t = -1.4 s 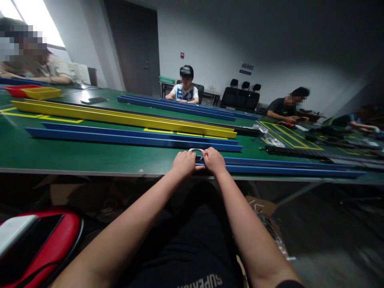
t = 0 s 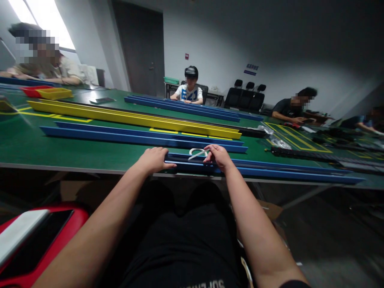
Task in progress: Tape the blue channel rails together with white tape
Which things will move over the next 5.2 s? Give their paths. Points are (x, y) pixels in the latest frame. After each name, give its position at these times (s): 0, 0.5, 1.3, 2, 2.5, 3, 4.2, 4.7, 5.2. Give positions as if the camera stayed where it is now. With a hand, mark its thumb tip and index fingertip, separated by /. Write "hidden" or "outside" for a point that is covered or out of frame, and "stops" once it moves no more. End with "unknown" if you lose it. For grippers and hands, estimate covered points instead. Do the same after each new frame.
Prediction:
long blue channel rail: (258, 170) (258, 170) (262, 171) (258, 170) (256, 170) (232, 168) stops
white tape backing strip: (199, 154) (203, 153) (209, 152) (209, 161) (211, 160) (205, 162) (210, 159) (212, 159) (213, 158)
left hand: (176, 166)/(168, 155) (196, 167)/(190, 157) (195, 167)/(190, 156) (196, 168)/(189, 157) (216, 169)/(206, 159) (184, 168)/(179, 154) stops
right hand: (209, 145)/(206, 149) (216, 142)/(215, 147) (209, 147)/(210, 154) (210, 163)/(207, 162) (212, 156)/(211, 156) (203, 164)/(207, 164) (216, 158)/(212, 158) (212, 157)/(217, 162) (212, 157)/(215, 157)

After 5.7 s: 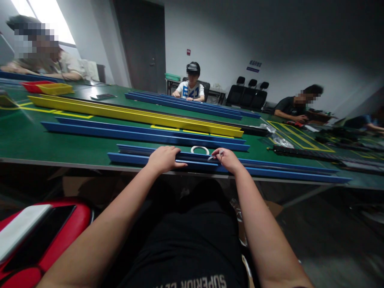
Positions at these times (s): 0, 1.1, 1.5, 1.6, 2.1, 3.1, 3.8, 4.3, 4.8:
long blue channel rail: (235, 166) (236, 167) (236, 166) (235, 166) (234, 165) (230, 164) (199, 162) (200, 162) (194, 162)
white tape backing strip: (215, 156) (219, 155) (218, 155) (218, 155) (219, 154) (222, 154) (229, 152) (233, 151) (234, 157)
left hand: (186, 165)/(180, 153) (186, 164)/(180, 153) (186, 163)/(181, 152) (186, 164)/(181, 152) (188, 164)/(182, 152) (217, 166)/(206, 156) (187, 165)/(180, 153) (187, 164)/(180, 152) (212, 168)/(206, 157)
right hand: (216, 156)/(212, 155) (218, 155)/(217, 155) (218, 154)/(214, 155) (218, 154)/(214, 155) (219, 154)/(218, 154) (217, 151)/(221, 157) (232, 149)/(237, 151) (236, 151)/(240, 152) (237, 152)/(241, 150)

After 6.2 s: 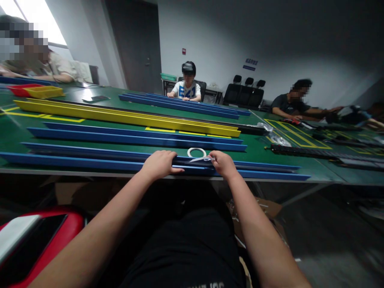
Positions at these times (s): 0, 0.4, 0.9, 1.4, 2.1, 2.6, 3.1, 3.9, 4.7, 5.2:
long blue channel rail: (164, 164) (166, 164) (166, 163) (166, 163) (166, 163) (166, 163) (165, 163) (167, 164) (159, 164) (147, 165)
white tape backing strip: (205, 158) (207, 159) (208, 159) (217, 156) (216, 155) (215, 159) stops
left hand: (183, 170)/(177, 158) (183, 168)/(177, 158) (183, 168)/(176, 159) (182, 169)/(177, 158) (183, 169)/(177, 158) (183, 170)/(177, 158) (183, 169)/(177, 158) (183, 170)/(177, 158) (210, 172)/(201, 162) (195, 173)/(187, 161)
right hand: (210, 158)/(208, 158) (210, 158)/(214, 163) (216, 160)/(209, 150) (219, 155)/(211, 153) (216, 157)/(206, 154) (214, 160)/(210, 162) (216, 154)/(218, 158) (214, 156)/(219, 154) (214, 159)/(216, 155) (220, 158)/(212, 153)

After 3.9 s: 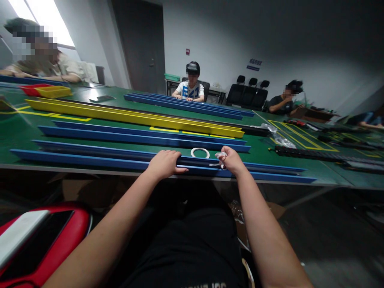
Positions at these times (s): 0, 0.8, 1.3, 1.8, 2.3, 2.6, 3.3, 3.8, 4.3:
long blue channel rail: (171, 164) (163, 163) (151, 164) (145, 162) stops
left hand: (187, 170)/(180, 157) (214, 173)/(204, 162) (199, 173)/(190, 161) (187, 170)/(181, 157) stops

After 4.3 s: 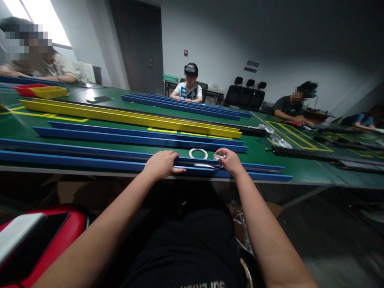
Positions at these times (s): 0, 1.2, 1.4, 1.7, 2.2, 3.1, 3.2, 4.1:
right hand: (214, 157)/(215, 155) (210, 162)/(215, 166) (216, 157)/(217, 162) (212, 161)/(215, 160) (211, 162)/(215, 165) (217, 156)/(221, 159) (217, 155)/(218, 155) (215, 157)/(217, 161)

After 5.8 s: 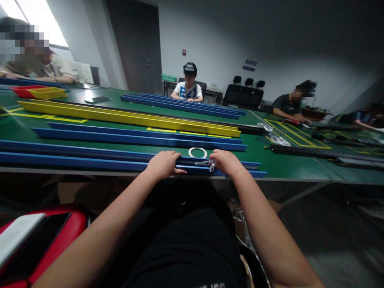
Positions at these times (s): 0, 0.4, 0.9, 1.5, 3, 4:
long blue channel rail: (116, 162) (116, 161) (117, 161) (120, 160) (90, 159) (89, 160)
white tape backing strip: (211, 164) (223, 160) (214, 163) (220, 161) (212, 159) (215, 161)
right hand: (212, 162)/(212, 163) (216, 156)/(216, 161) (216, 164)/(211, 159) (219, 159)/(220, 160) (209, 157)/(210, 159) (217, 160)/(212, 158)

